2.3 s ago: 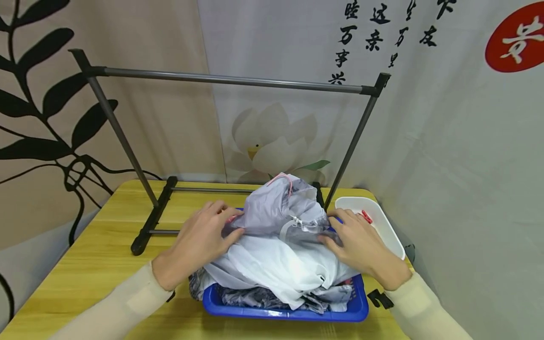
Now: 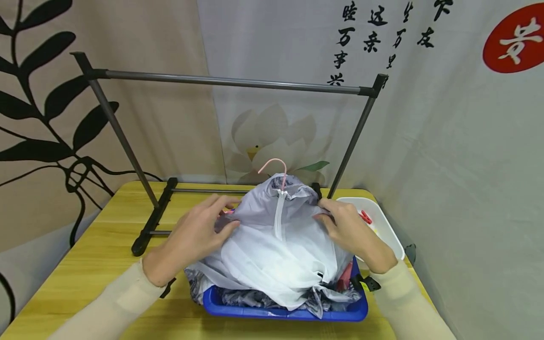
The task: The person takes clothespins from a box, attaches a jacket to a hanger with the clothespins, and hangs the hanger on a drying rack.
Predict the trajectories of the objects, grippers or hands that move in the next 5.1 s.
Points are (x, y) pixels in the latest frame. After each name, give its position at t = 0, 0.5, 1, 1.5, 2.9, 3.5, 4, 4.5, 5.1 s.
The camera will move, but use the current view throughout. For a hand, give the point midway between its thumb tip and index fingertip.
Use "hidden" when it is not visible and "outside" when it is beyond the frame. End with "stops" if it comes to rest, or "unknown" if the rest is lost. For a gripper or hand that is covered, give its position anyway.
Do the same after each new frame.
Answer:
lavender and white jacket on a pink hanger: (277, 241) (278, 240) (279, 235) (277, 225) (277, 218) (277, 223) stops
left hand: (234, 213) (243, 211) (234, 206) (224, 188) (199, 210) (226, 192) (222, 200) (196, 266) (230, 275)
right hand: (311, 216) (315, 213) (318, 205) (325, 201) (346, 187) (345, 193) (346, 197) stops

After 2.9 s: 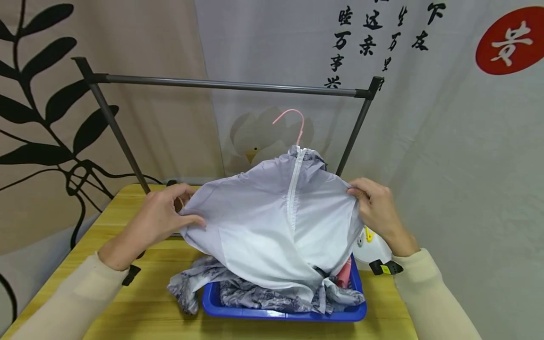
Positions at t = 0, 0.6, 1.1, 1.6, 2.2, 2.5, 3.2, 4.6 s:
lavender and white jacket on a pink hanger: (275, 220) (275, 224) (274, 227) (276, 228) (277, 226) (276, 228) (277, 231) (273, 232)
grey patterned garment: (242, 293) (242, 293) (242, 293) (240, 296) (250, 299) (255, 301) stops
left hand: (198, 212) (224, 194) (221, 201) (195, 268) (228, 276) (232, 295) (223, 194) (212, 198)
right hand: (343, 189) (343, 194) (344, 199) (346, 199) (346, 200) (345, 202) (342, 202) (330, 198)

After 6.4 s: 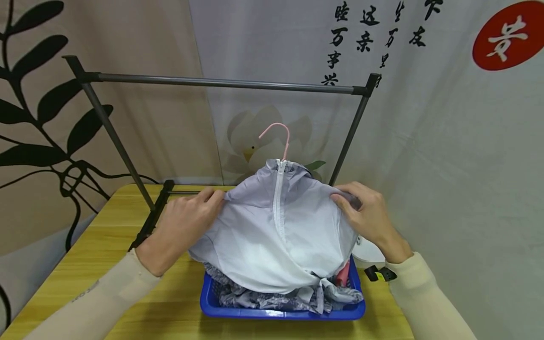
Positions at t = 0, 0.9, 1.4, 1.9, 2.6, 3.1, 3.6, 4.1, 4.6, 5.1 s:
right hand: (328, 196) (330, 197) (342, 193) (355, 193) (357, 198) (357, 200) (355, 201) (354, 206) (351, 210) (352, 215)

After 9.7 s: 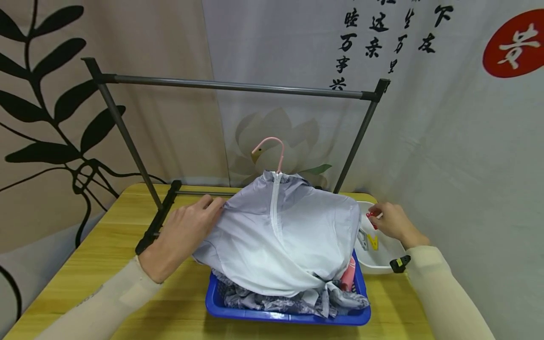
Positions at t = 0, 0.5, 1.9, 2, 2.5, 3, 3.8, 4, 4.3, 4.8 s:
red clothespin: (372, 219) (374, 216) (372, 200) (372, 198) (373, 193) (372, 190) (362, 193) (357, 193) (350, 193) (335, 195)
right hand: (363, 216) (365, 214) (364, 199) (365, 197) (367, 190) (364, 187) (352, 187) (348, 187) (341, 186) (329, 190)

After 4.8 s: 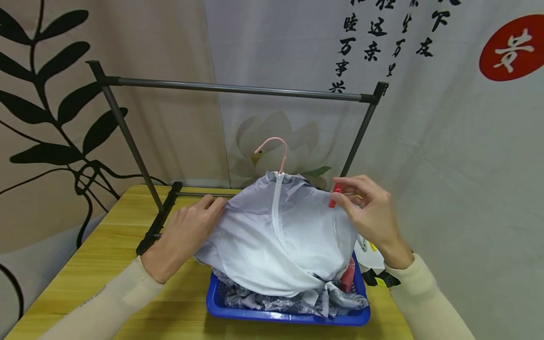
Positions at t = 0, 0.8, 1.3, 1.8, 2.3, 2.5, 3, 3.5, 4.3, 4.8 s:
red clothespin: (335, 195) (313, 197) (301, 197) (286, 194) (266, 190) (260, 189) (247, 191) (241, 194) (240, 199) (236, 195)
right hand: (329, 191) (306, 195) (297, 195) (281, 192) (260, 190) (253, 189) (240, 190) (235, 190) (232, 191) (225, 189)

